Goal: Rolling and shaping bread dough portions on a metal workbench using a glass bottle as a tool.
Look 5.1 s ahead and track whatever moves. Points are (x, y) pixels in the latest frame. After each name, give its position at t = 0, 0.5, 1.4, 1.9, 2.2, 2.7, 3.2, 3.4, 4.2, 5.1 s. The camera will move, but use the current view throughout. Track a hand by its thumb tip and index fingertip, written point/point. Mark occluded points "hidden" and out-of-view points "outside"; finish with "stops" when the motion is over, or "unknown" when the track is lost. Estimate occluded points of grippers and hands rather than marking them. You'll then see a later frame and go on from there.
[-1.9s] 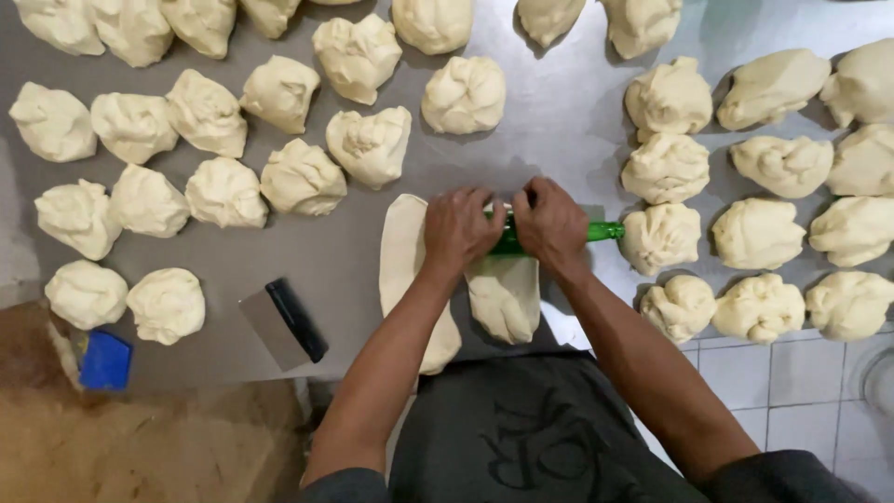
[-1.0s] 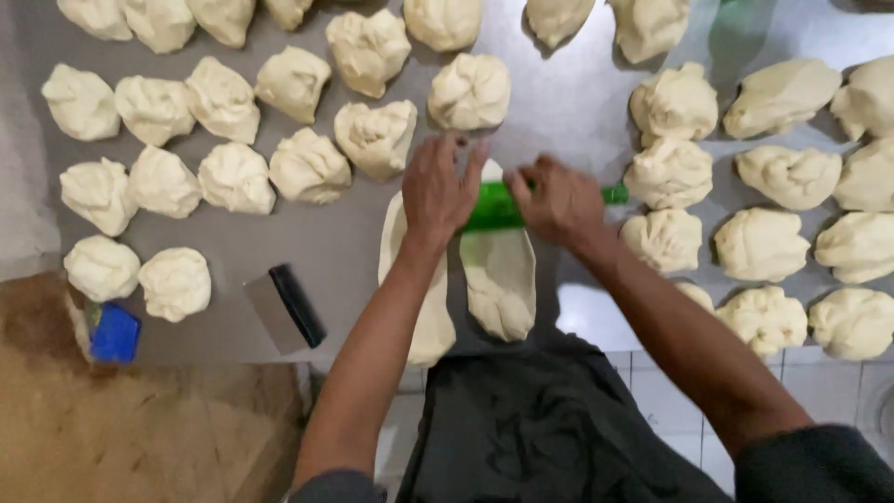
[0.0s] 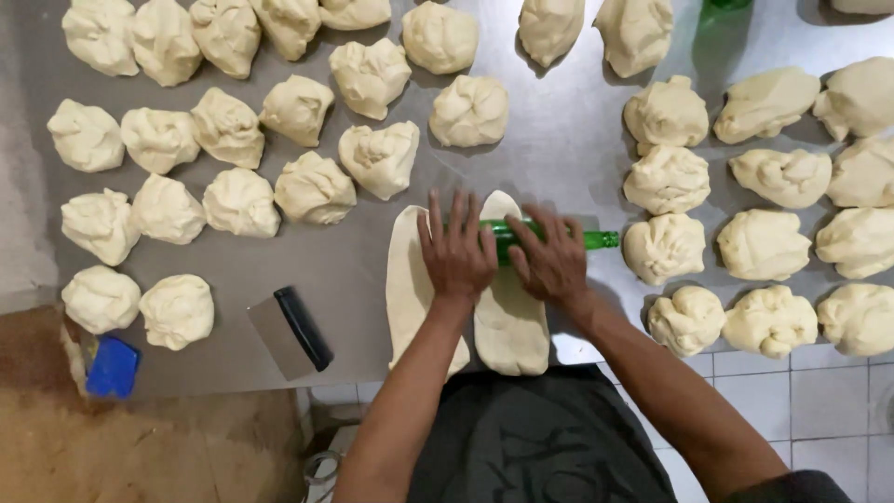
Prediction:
green glass bottle: (514, 240) (518, 173) (511, 384) (285, 276) (297, 288) stops
pale dough portion: (510, 291) (510, 264) (495, 322) (500, 309) (502, 307) (505, 305) (508, 286) (507, 273) (507, 206) (492, 178)
left hand: (487, 227)/(473, 193) (496, 122)/(489, 90) (488, 382)/(475, 335) (343, 273)/(292, 263) (429, 348)/(378, 332) (503, 372)/(512, 352) (523, 339)/(506, 306) (517, 337)/(504, 300) (487, 196)/(486, 185) (464, 196)/(466, 177)
right hand: (511, 246)/(512, 213) (499, 162)/(508, 158) (517, 401)/(494, 360) (514, 385)/(506, 346) (523, 376)/(516, 351) (522, 364)/(523, 342) (531, 317)/(528, 301) (528, 327)/(529, 297) (528, 194)/(517, 178) (500, 205)/(491, 166)

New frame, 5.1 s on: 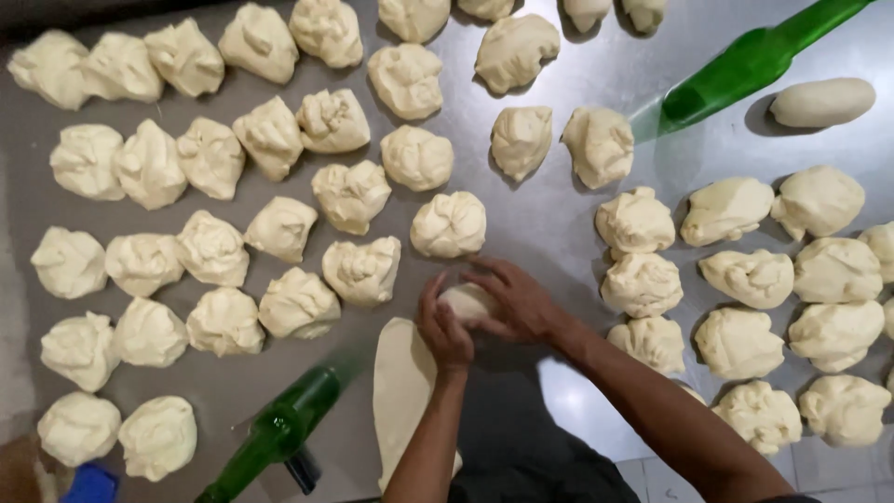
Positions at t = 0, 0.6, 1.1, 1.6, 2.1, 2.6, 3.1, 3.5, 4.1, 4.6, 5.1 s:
pale dough portion: (468, 303) (618, 86) outside outside hidden hidden hidden hidden hidden hidden hidden
pale dough portion: (404, 398) (419, 392) (429, 397) (444, 404) (416, 379) (416, 369) (420, 354) (414, 340) (405, 315) (378, 339) outside
left hand: (442, 302)/(443, 277) (424, 414)/(416, 403) unknown
right hand: (479, 306)/(466, 267) (588, 117)/(607, 70) outside (487, 390)/(473, 358) (445, 464)/(427, 448) (439, 418)/(441, 403) (454, 354)/(451, 335) (438, 351)/(435, 333) (424, 294)/(419, 287) (391, 356)/(363, 330) outside

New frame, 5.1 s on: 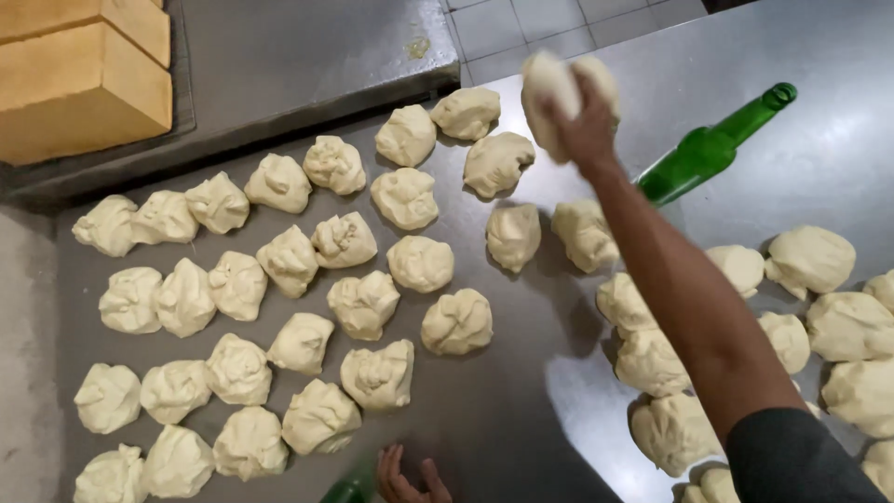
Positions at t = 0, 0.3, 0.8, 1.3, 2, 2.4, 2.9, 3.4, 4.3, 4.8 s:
green glass bottle: (349, 489) (349, 489) (349, 489) outside outside outside (570, 481) (536, 436) outside (554, 455)
pale dough portion: (553, 89) (653, 41) (646, 82) stops
pale dough portion: (457, 323) (457, 323) (457, 323) (451, 324) outside outside (540, 493) (534, 487) (519, 443) (537, 467)
left hand: (423, 455)/(399, 449) (443, 480)/(419, 474) (438, 433)/(418, 428) outside outside outside outside/(533, 463) (515, 452)/(496, 431) outside (551, 491)/(534, 456)
right hand: (540, 106)/(562, 74) (578, 44)/(598, 30) (539, 133)/(545, 101) (475, 341)/(438, 325) outside/(562, 493) outside (559, 486)/(551, 462) (542, 442)/(536, 427) outside (567, 491)/(566, 444)

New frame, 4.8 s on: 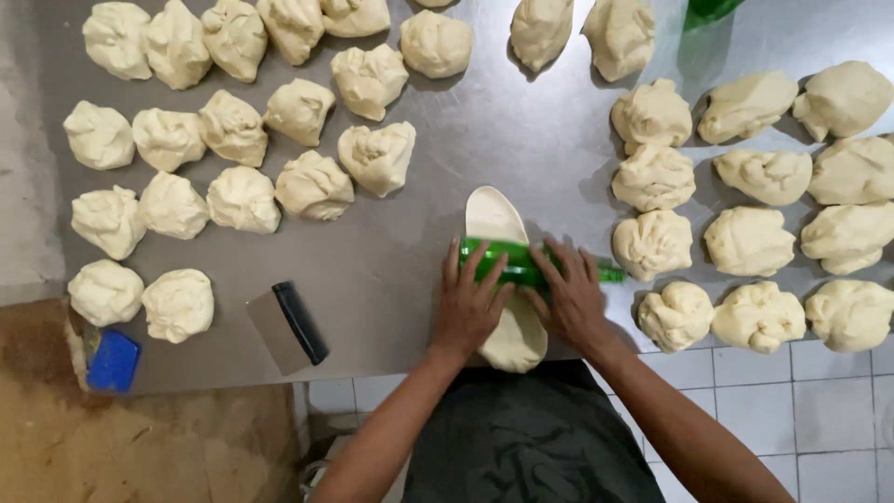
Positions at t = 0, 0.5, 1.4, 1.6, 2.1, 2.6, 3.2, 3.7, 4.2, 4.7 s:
green glass bottle: (522, 264) (540, 171) (309, 412) (291, 405) (305, 373) (416, 318) (422, 260) (418, 189) (424, 362) (400, 301)
pale dough portion: (377, 156) (377, 156) (374, 180) (393, 255) (415, 304) (405, 305) (414, 312) (408, 290) stops
left hand: (512, 294)/(503, 258) (518, 205)/(507, 158) (329, 430)/(324, 415) (313, 430)/(309, 411) (324, 411)/(313, 371) (413, 342)/(407, 300) (415, 246)/(406, 234) (400, 172)/(393, 178) (415, 369)/(401, 334) (393, 324)/(377, 288)
right hand: (526, 297)/(535, 254) (545, 131)/(547, 131) (371, 182)/(372, 159) (407, 241)/(373, 222) (396, 328)/(415, 291) (430, 323)/(426, 299) (436, 244)/(436, 228) (418, 168)/(425, 174) (436, 384)/(432, 339) (413, 331)/(409, 284)

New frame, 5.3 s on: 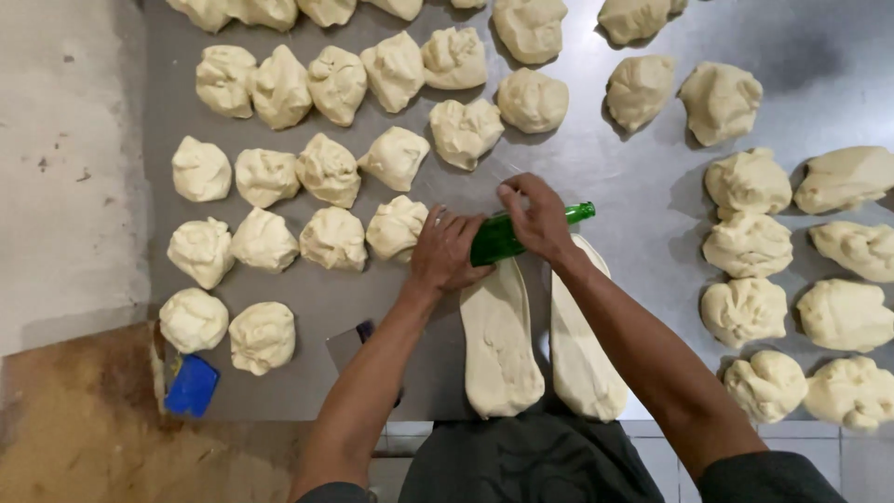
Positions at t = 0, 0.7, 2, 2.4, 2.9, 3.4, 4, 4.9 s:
green glass bottle: (511, 233) (355, 299) (353, 308) stops
pale dough portion: (584, 335) (575, 317) (578, 303) (570, 278) (566, 267) (560, 244) (543, 234) (850, 16)
pale dough portion: (499, 333) (484, 316) (484, 316) (484, 316) (484, 316) (484, 316) (484, 316) (488, 348)
left hand: (490, 267)/(480, 215) (399, 296)/(337, 284) (607, 365)/(588, 329) (573, 274)/(564, 251) (564, 267)/(556, 246) (560, 239)/(554, 226) (531, 218)/(533, 206) (469, 370)/(461, 362)
right hand: (500, 198)/(505, 195) (583, 425)/(586, 382) (613, 353)/(611, 326) (598, 285)/(592, 264) (590, 268)/(581, 252) (579, 237)/(569, 228) (562, 221)/(551, 207) (820, 22)/outside

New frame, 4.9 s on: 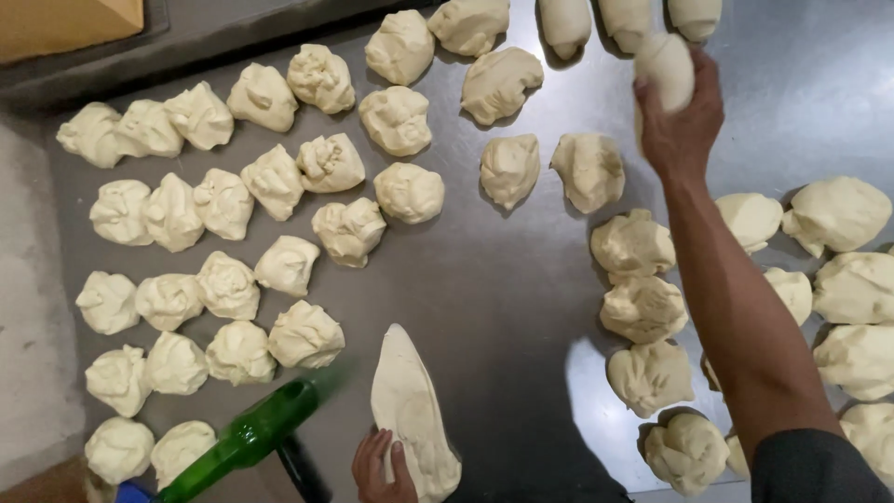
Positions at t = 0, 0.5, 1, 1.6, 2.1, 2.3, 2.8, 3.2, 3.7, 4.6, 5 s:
pale dough portion: (665, 75) (633, 94) stops
pale dough portion: (412, 416) (418, 386) (404, 368) (402, 361) (406, 361) (403, 382) (400, 347) (395, 341) (392, 328) (365, 325) (534, 233)
left hand: (391, 444)/(385, 436) (442, 489)/(415, 434) (404, 446)/(386, 430) (410, 437)/(392, 419) (406, 427)/(399, 401) (402, 432)/(396, 405) (363, 349)/(370, 329) (379, 352)/(377, 332) (368, 330)/(367, 315) (373, 388)/(357, 367) (415, 394)/(399, 379)
right hand: (635, 86)/(676, 53) (483, 328)/(480, 282) (429, 453)/(415, 428) (410, 416)/(419, 414) (423, 403)/(424, 392) (422, 421)/(419, 400) (415, 338)/(411, 316) (411, 340)/(405, 324) (401, 320)/(398, 306) (376, 353)/(345, 312) (531, 226)/(536, 190)

